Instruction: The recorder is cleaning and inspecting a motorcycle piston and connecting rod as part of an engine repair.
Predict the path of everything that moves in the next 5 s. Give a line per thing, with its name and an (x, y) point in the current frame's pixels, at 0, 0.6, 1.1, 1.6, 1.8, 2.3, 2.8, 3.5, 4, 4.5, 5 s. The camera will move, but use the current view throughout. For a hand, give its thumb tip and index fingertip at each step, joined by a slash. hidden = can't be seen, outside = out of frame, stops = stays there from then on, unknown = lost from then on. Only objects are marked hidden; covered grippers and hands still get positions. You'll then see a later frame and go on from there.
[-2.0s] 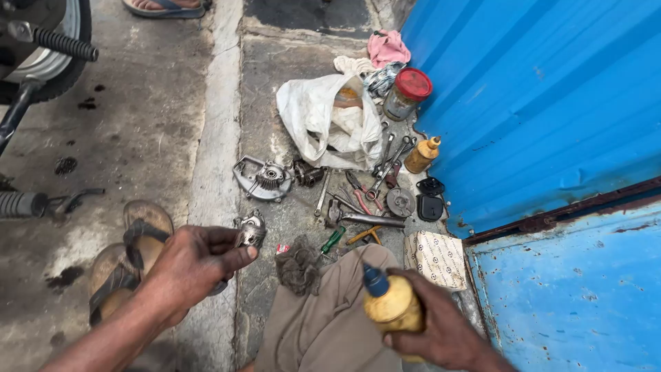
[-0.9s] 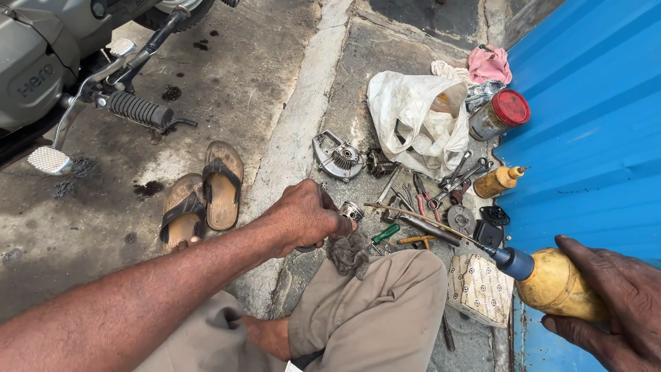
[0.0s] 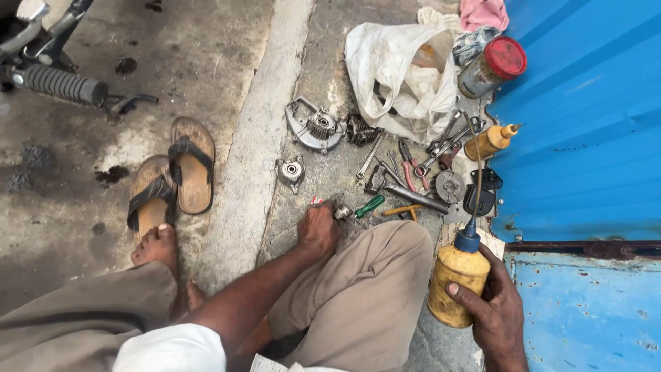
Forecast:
yellow oil bottle with blue cap and long spout: (458, 283) (441, 313) (411, 291) (290, 259) (276, 259) (293, 261) (289, 264) (284, 252) (297, 278) (440, 262) (469, 279)
piston with connecting rod and crankshaft: (341, 213) (318, 204) (295, 195) (295, 195) (295, 195) (295, 195) (295, 195) (295, 195) (295, 195) (295, 195) (328, 187)
dirty gray rag: hidden hidden (344, 213) (232, 143) (132, 93) (94, 105) (95, 45) (244, 144) (143, 44) (322, 232) (316, 247)
left hand: (330, 223)/(329, 215) (323, 195)/(323, 179) (340, 208)/(335, 207) (231, 112)/(215, 96) (139, 49)/(111, 35) (37, 60)/(63, 63) (96, 3)/outside (272, 147)/(241, 112) (164, 24)/outside (335, 244)/(316, 208) (309, 212)/(312, 193)
right hand: (450, 284)/(473, 245) (437, 318)/(458, 278) (406, 297)/(424, 251) (281, 278)/(298, 216) (269, 276)/(286, 210) (287, 274)/(299, 215) (287, 278)/(293, 222) (273, 248)/(285, 204) (290, 293)/(303, 236) (419, 270)/(470, 220) (448, 297)/(487, 254)

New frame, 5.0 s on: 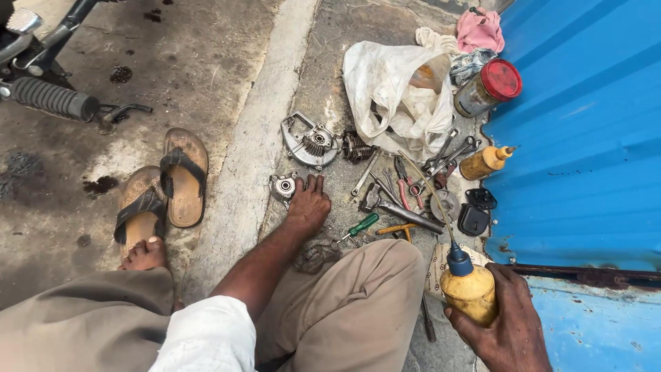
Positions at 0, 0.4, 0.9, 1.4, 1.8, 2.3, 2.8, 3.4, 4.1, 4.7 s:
yellow oil bottle with blue cap and long spout: (470, 292) (498, 302) (484, 271) (504, 253) (491, 222) (494, 225) (547, 245) outside (476, 349) (476, 349)
piston with connecting rod and crankshaft: (331, 195) (353, 190) (347, 137) (281, 173) (267, 175) (267, 177) (233, 180) (288, 183) (306, 177) (337, 212)
dirty gray rag: (316, 255) (316, 255) (316, 255) (316, 255) (316, 255) (316, 255) (316, 255) (316, 255) (317, 234) (350, 206)
left hand: (311, 218)/(316, 200) (345, 187)/(344, 187) (350, 125)/(344, 118) (284, 192)/(274, 164) (263, 190)/(258, 171) (259, 192)/(262, 176) (249, 186)/(234, 156) (293, 190)/(287, 163) (296, 162)/(309, 157) (332, 200)/(346, 195)
right hand: (448, 310)/(489, 267) (472, 312)/(514, 270) (463, 282)/(495, 231) (489, 283)/(531, 218) (481, 245)/(512, 183) (500, 254)/(515, 189) (516, 264)/(587, 213) (480, 370)/outside (326, 234)/(327, 219) (348, 196)/(336, 195)

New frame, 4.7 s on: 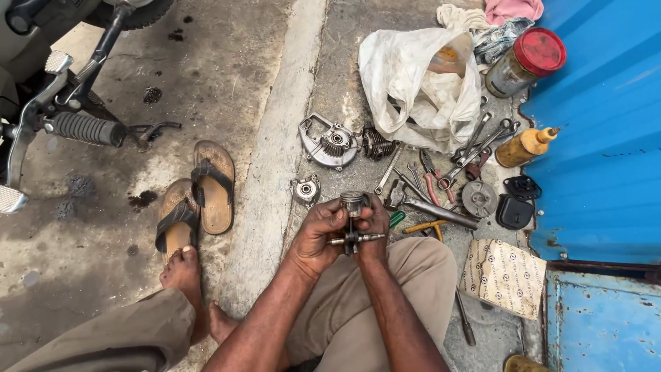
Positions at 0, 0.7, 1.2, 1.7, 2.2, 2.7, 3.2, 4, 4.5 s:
piston with connecting rod and crankshaft: (352, 221) (350, 227) (354, 226) (355, 213) (356, 221) (342, 220) (347, 214) (344, 224) (315, 199)
dirty gray rag: (366, 215) (363, 218) (394, 193) (373, 223) (350, 211) hidden hidden (330, 212) (343, 235)
left hand: (343, 211)/(360, 203) (341, 218)/(356, 208) (350, 219)/(362, 209) (359, 224)/(349, 205) (357, 232)/(329, 186) (346, 213)/(329, 191) (334, 190)/(333, 200) (331, 216)/(358, 215) (312, 197)/(324, 189)
right hand: (366, 200)/(353, 199) (358, 213)/(353, 209) (397, 188)/(391, 180) (388, 233)/(381, 198) (356, 230)/(352, 213) (348, 242)/(341, 220) (364, 224)/(352, 217) (355, 220)/(345, 229) (351, 225)/(351, 215)

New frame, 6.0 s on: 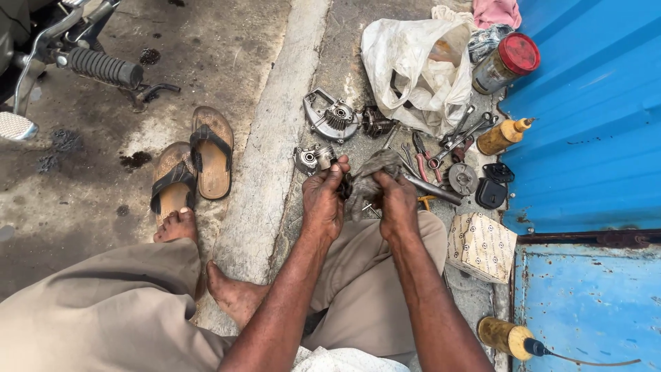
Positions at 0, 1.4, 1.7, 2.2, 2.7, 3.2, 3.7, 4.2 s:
piston with connecting rod and crankshaft: (335, 173) (300, 142) (238, 152) (129, 269) (131, 313) (149, 345) (146, 289) (126, 280)
dirty gray rag: (372, 178) (378, 183) (471, 149) (434, 187) stops
flat metal blade with yellow end: hidden hidden hidden hidden (491, 203) (306, 254) (240, 210) (215, 210)
left hand: (337, 167)/(345, 170) (292, 136)/(309, 139) (227, 155)/(243, 137) (121, 275)/(137, 249) (120, 321)/(136, 284) (130, 347)/(175, 317) (135, 286)/(159, 271) (117, 277)/(141, 263)
right hand: (378, 178)/(373, 179) (390, 187)/(392, 174) (471, 165)/(477, 144) (392, 220)/(392, 205) (489, 203)/(482, 209) (280, 294)/(269, 263) (224, 256)/(222, 227) (203, 254)/(199, 230)

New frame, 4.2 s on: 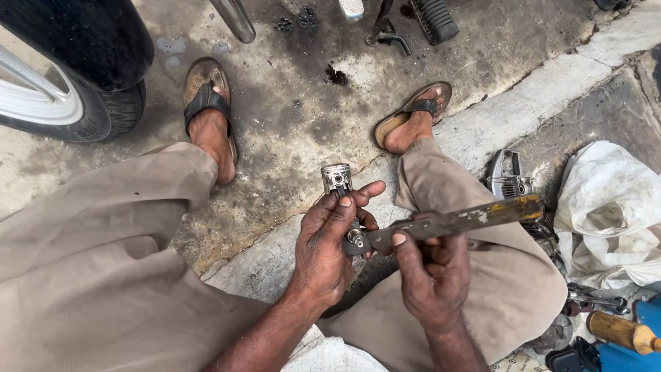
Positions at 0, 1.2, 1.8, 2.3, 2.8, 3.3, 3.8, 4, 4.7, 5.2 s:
piston with connecting rod and crankshaft: (345, 207) (348, 218) (355, 219) (361, 221) (361, 222) (360, 220) (359, 223) stops
flat metal blade with yellow end: (452, 222) (452, 265) (489, 253) (463, 241) (466, 232) (469, 236) (467, 245) (474, 243) (463, 257) (455, 264)
left hand: (346, 200)/(363, 204) (352, 209)/(376, 211) (357, 213)/(374, 224) (372, 220)/(390, 212) (367, 220)/(380, 224) (368, 220)/(388, 221) (366, 221)/(382, 221) stops
right hand: (403, 239)/(418, 220) (394, 269)/(411, 252) (439, 262)/(456, 246) (391, 263)/(410, 236) (403, 257)/(408, 245) (402, 260)/(407, 249) (397, 263)/(400, 253) (399, 261)/(404, 252) (395, 268)/(398, 256) (395, 275)/(394, 267)

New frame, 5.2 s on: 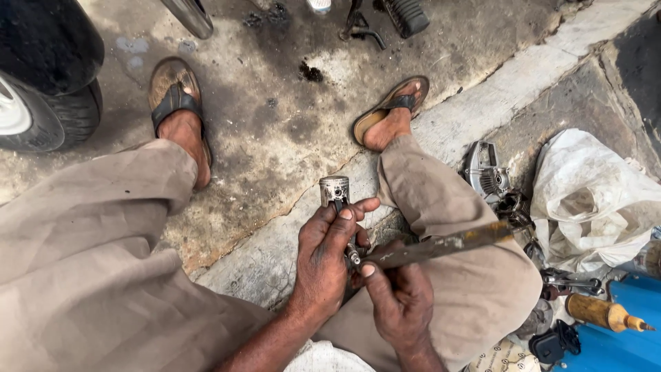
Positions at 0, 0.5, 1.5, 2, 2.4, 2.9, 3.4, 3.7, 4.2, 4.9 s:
piston with connecting rod and crankshaft: (341, 215) (338, 224) (331, 188) (368, 205) (363, 211) (361, 216) stops
flat metal blade with yellow end: (436, 247) (445, 256) (433, 245) (471, 235) (472, 241) (463, 227) (463, 227) (465, 233) (466, 237) (462, 228)
left hand: (346, 208)/(364, 212) (345, 215)/(362, 218) (407, 173)/(422, 171) (371, 212)/(384, 201) (374, 222)/(383, 213) (369, 226)/(377, 219) (371, 227)/(380, 221) (370, 225)/(379, 217) (369, 227)/(378, 217) (370, 228)/(380, 223)
right hand: (378, 262)/(377, 253) (380, 264)/(380, 252) (390, 241)/(392, 234) (424, 242)/(428, 234) (419, 241)/(429, 236) (410, 236)/(418, 229) (412, 239)/(418, 228) (418, 241)/(420, 233) (417, 243)/(420, 239) (413, 238)/(417, 234)

